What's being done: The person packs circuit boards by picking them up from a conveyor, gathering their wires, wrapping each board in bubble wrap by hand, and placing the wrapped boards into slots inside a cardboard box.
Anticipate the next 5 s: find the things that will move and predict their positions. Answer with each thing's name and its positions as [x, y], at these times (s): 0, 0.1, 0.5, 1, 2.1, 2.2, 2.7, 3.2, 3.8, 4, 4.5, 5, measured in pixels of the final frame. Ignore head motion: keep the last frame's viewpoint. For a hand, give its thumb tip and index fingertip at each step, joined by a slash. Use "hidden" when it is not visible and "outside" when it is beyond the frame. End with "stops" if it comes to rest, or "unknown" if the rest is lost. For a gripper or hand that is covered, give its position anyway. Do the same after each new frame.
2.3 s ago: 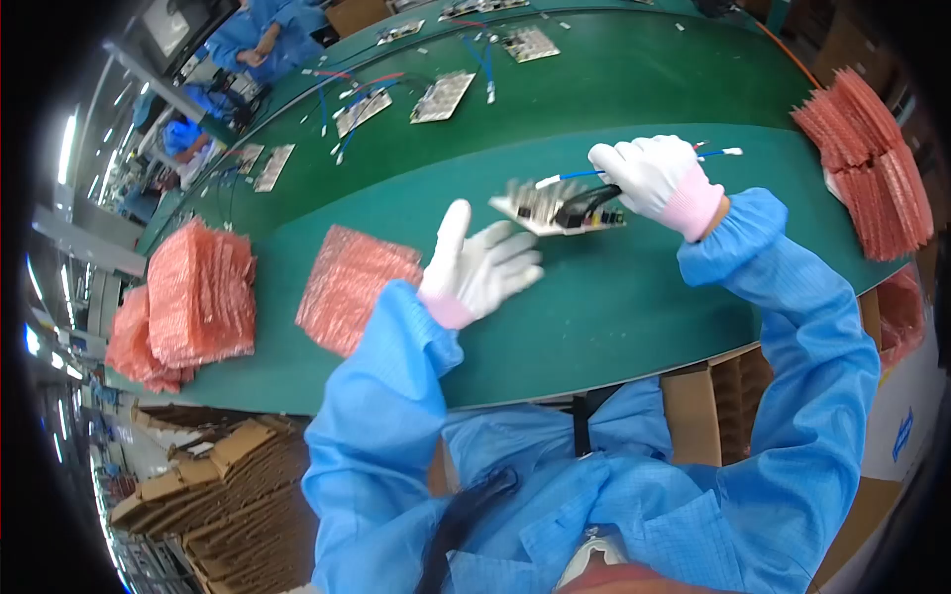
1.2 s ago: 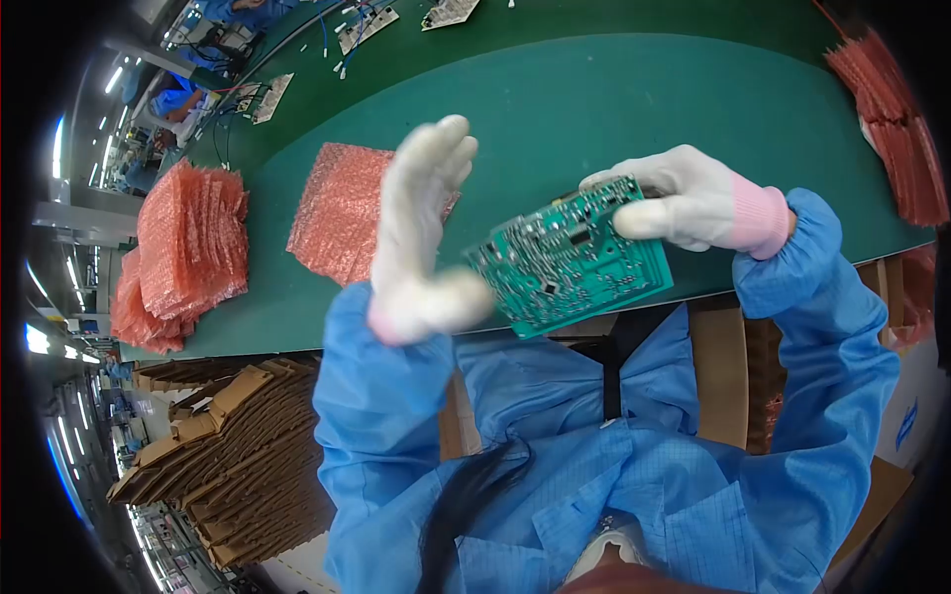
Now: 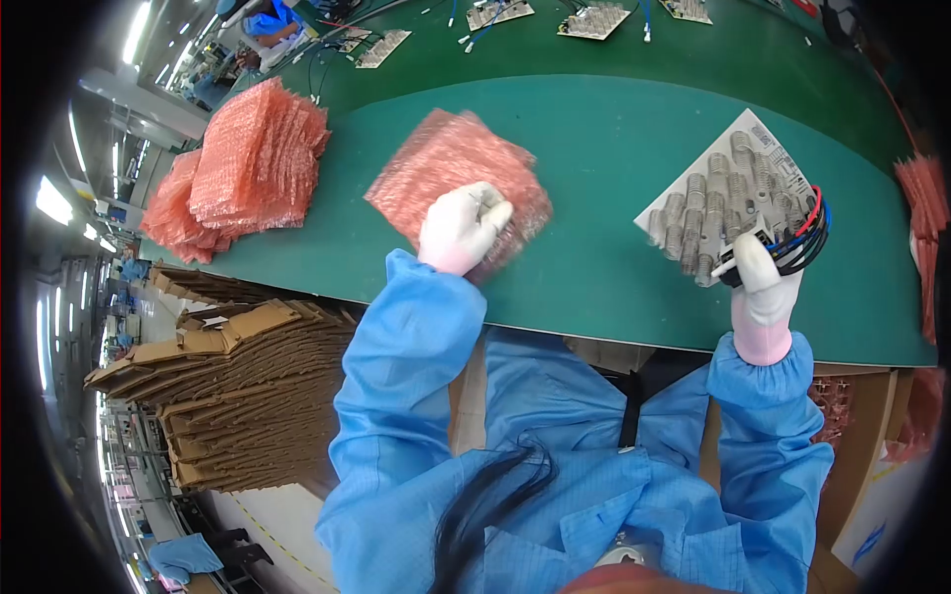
circuit board with springs and wires: [731, 200] [745, 215] [693, 277] [766, 309] hidden [938, 354] hidden hidden [871, 305] [863, 272] [901, 370] [770, 466]
pink bubble wrap bag: [464, 186] [511, 213] [535, 219] [728, 229] hidden hidden hidden hidden [879, 320] [867, 274] [894, 361] [774, 467]
left hand: [510, 212]/[499, 208] [539, 231]/[534, 231] [482, 154]/[496, 163] [753, 212]/[743, 215] unknown
right hand: [746, 231]/[759, 188] [748, 261]/[770, 208] [691, 306]/[709, 255] [782, 343]/[784, 272] [940, 288]/[930, 241] [941, 301]/[933, 260] unknown

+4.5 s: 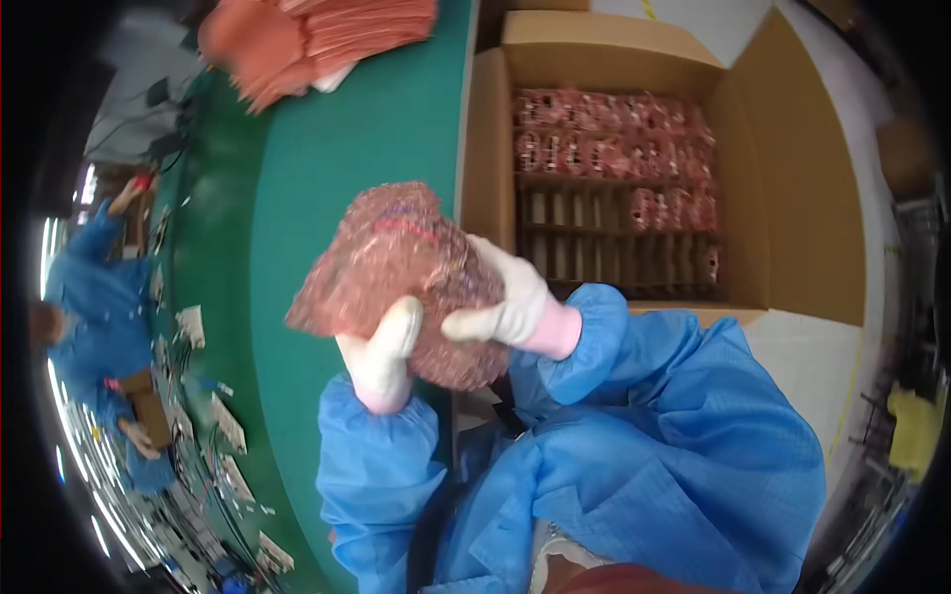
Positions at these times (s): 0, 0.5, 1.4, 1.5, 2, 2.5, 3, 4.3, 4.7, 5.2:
circuit board with springs and wires: [401, 275] [623, 193] hidden hidden hidden hidden hidden hidden hidden hidden
pink bubble wrap bag: [398, 282] [623, 193] hidden hidden hidden hidden hidden hidden hidden hidden
red dispenser with yellow tape: [144, 181] [144, 181] [188, 286] [219, 283] [309, 126] [301, 112] stops
circuit board with springs and wires: [227, 423] [227, 423] [227, 423] [227, 423] [227, 423] [227, 423] [227, 423] [370, 501] [405, 505] [420, 475]
pink bubble wrap bag: [307, 573] [307, 573] [307, 573] [307, 573] [307, 573] [307, 573] [368, 543] [376, 552] stops
left hand: [400, 305]/[370, 244] [173, 249]/[162, 261] [187, 311]/[164, 311] [207, 320]/[175, 304] [324, 153]/[306, 130] [279, 195]/[264, 160] [373, 534]/[340, 527] outside/[347, 568] outside/[390, 579] outside/[366, 534]
right hand: [447, 332]/[438, 232] [619, 198]/[610, 189] [619, 205]/[621, 194] [621, 204]/[624, 187] [622, 220]/[620, 216] [564, 220]/[575, 225] [254, 464]/[225, 469] [334, 530]/[334, 549] [355, 515]/[339, 544] [345, 484]/[312, 465]

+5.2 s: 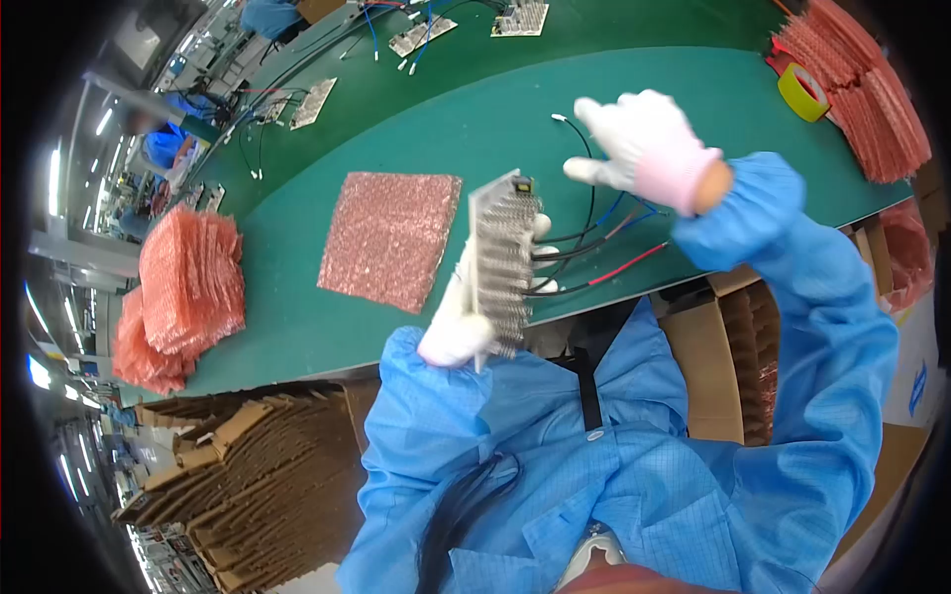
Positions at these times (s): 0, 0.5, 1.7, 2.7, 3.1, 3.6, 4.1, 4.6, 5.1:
circuit board with springs and wires: [502, 267] [528, 252] [467, 235] [555, 268] [527, 173] [590, 147] [557, 206] [601, 200] [608, 224]
pink bubble wrap bag: [389, 238] [389, 238] [389, 238] [389, 238] [389, 238] [389, 238] [456, 256] [463, 199] [597, 239]
left hand: [498, 300]/[509, 206] [518, 328]/[498, 201] [411, 249]/[490, 182] [509, 350]/[516, 182] [538, 236]/[447, 142] [432, 220]/[387, 180] [423, 240]/[431, 246] [438, 193]/[461, 149] [563, 256]/[480, 61]
right hand: [587, 167]/[600, 123] [583, 123]/[589, 92] [593, 248]/[579, 234] [629, 243]/[579, 208] [537, 161]/[543, 105] [589, 159]/[585, 140] [548, 233]/[557, 180] [619, 209]/[593, 162] [619, 238]/[629, 193]

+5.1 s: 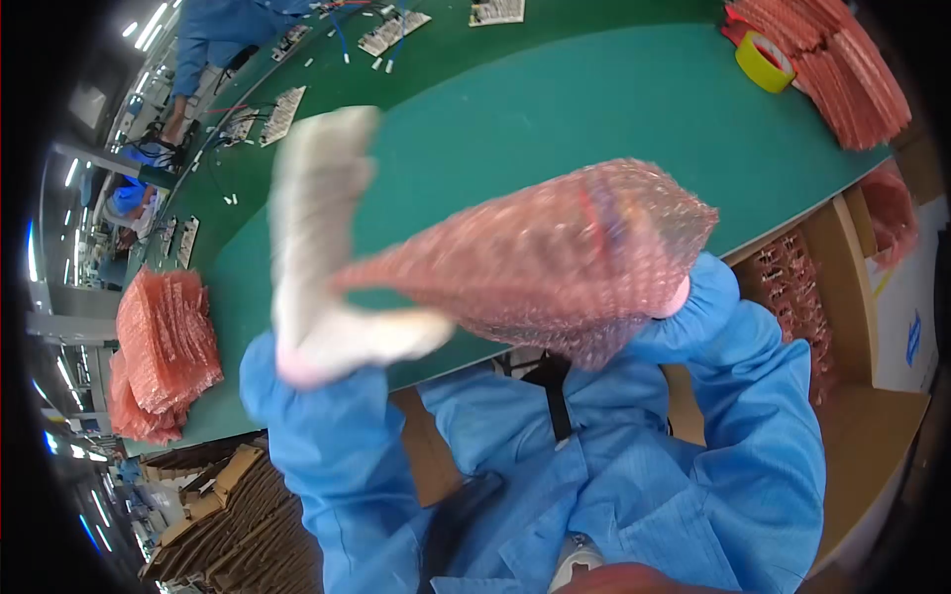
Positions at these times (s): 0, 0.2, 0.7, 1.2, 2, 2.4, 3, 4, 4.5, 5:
circuit board with springs and wires: [550, 245] [550, 238] [791, 218] [767, 340] [746, 336] hidden hidden hidden hidden hidden
pink bubble wrap bag: [542, 260] [571, 252] [749, 212] [767, 340] [746, 335] hidden hidden hidden hidden hidden
circuit board with springs and wires: [496, 10] [496, 10] [496, 10] [496, 10] [496, 10] [496, 10] [496, 10] [496, 10] outside [314, 195]
left hand: [461, 338]/[343, 124] [578, 316]/[568, 201] [806, 249]/[777, 205] [768, 182]/[746, 133] [701, 171]/[669, 92] unknown
right hand: [559, 265]/[566, 213] [568, 289]/[547, 232] [765, 288]/[807, 219] [771, 346]/[787, 333] [749, 327]/[760, 323] [917, 243]/[913, 210] outside outside outside [342, 62]/[340, 78]

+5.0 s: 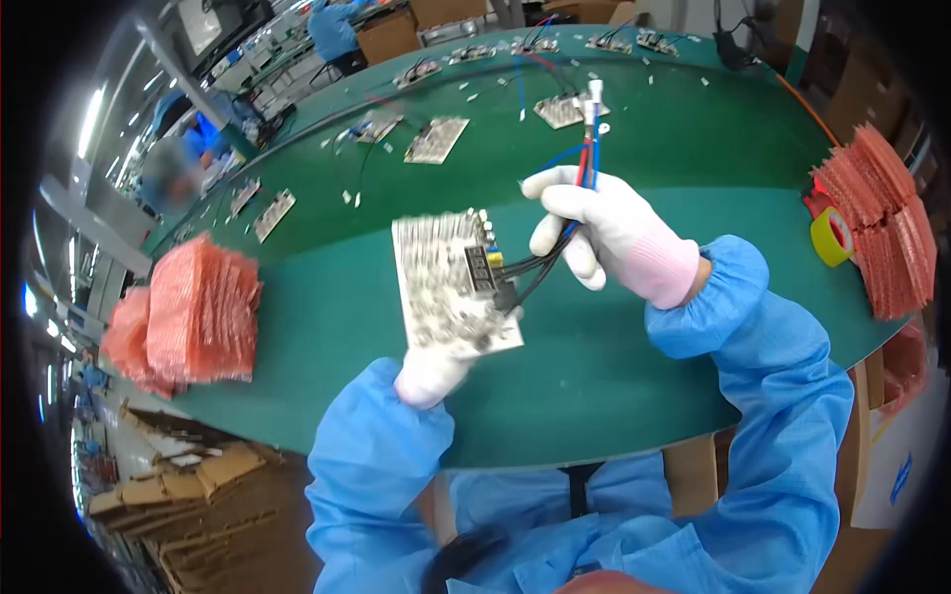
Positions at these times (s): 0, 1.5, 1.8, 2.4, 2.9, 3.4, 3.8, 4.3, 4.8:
circuit board with springs and wires: [453, 282] [455, 363] [475, 349] [529, 398] [523, 281] [543, 258] [597, 279] [699, 314] [691, 339]
bundle of pink bubble wrap bags: [201, 309] [201, 309] [201, 309] [201, 309] [201, 309] [188, 315] [171, 269] [338, 311] [338, 311]
pink bubble wrap bag: hidden hidden hidden hidden hidden hidden hidden [317, 312] [339, 317]
left hand: [485, 325]/[478, 262] [427, 402]/[469, 353] [439, 411]/[490, 358] [448, 483]/[429, 310] [520, 369]/[438, 277] [206, 328]/[149, 294] [170, 334]/[148, 311] [336, 347]/[282, 283] [331, 333]/[333, 322]
right hand: [553, 188]/[533, 193] [557, 309]/[546, 285] [579, 397]/[554, 357] [583, 408]/[561, 372] [505, 324]/[503, 267] [546, 278]/[530, 262] [595, 321]/[588, 268] [727, 372]/[710, 329] [704, 391]/[688, 339]

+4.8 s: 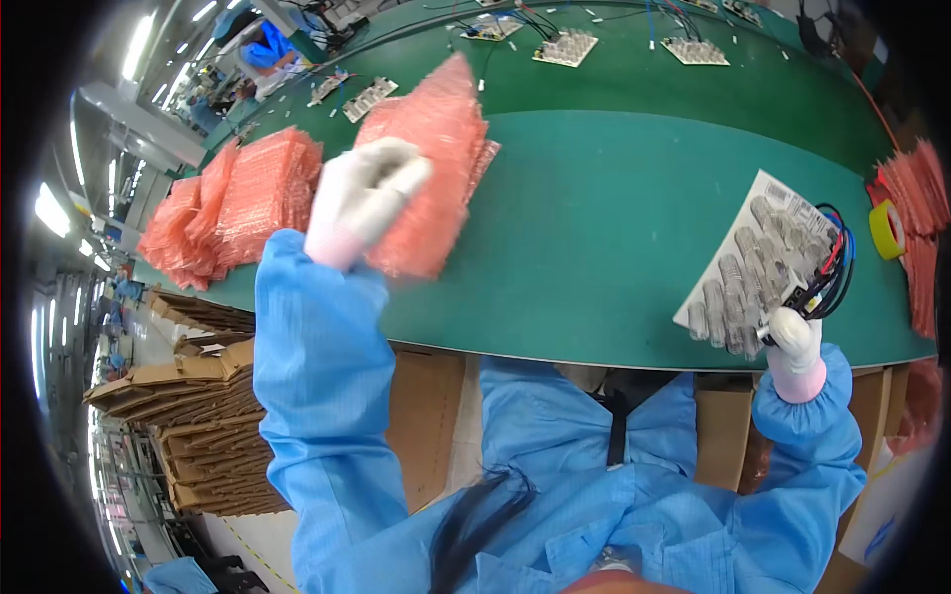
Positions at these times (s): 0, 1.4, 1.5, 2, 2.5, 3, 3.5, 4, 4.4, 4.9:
circuit board with springs and wires: [761, 267] [656, 241] [670, 246] [682, 245] [684, 267] [685, 246] [740, 286] [756, 286] [754, 279] [674, 277]
pink bubble wrap bag: [434, 156] [667, 244] [687, 234] [667, 252] [690, 277] [681, 245] [726, 278] [742, 273] [749, 252] [642, 214]
left hand: [424, 166]/[423, 164] [678, 330]/[670, 315] [675, 309]/[683, 237] [640, 213]/[632, 160] [685, 342]/[687, 234] [685, 303]/[684, 261] [728, 339]/[723, 288] [689, 309]/[689, 298] [721, 335]/[722, 215] [613, 196]/[636, 186]
right hand: [777, 306]/[764, 256] [676, 279]/[656, 279] [663, 286]/[653, 275] [684, 331]/[681, 265] [692, 332]/[695, 251] [839, 302]/[866, 266] [744, 332]/[782, 252] [761, 314]/[799, 255] [782, 280]/[757, 251] [674, 310]/[685, 230]

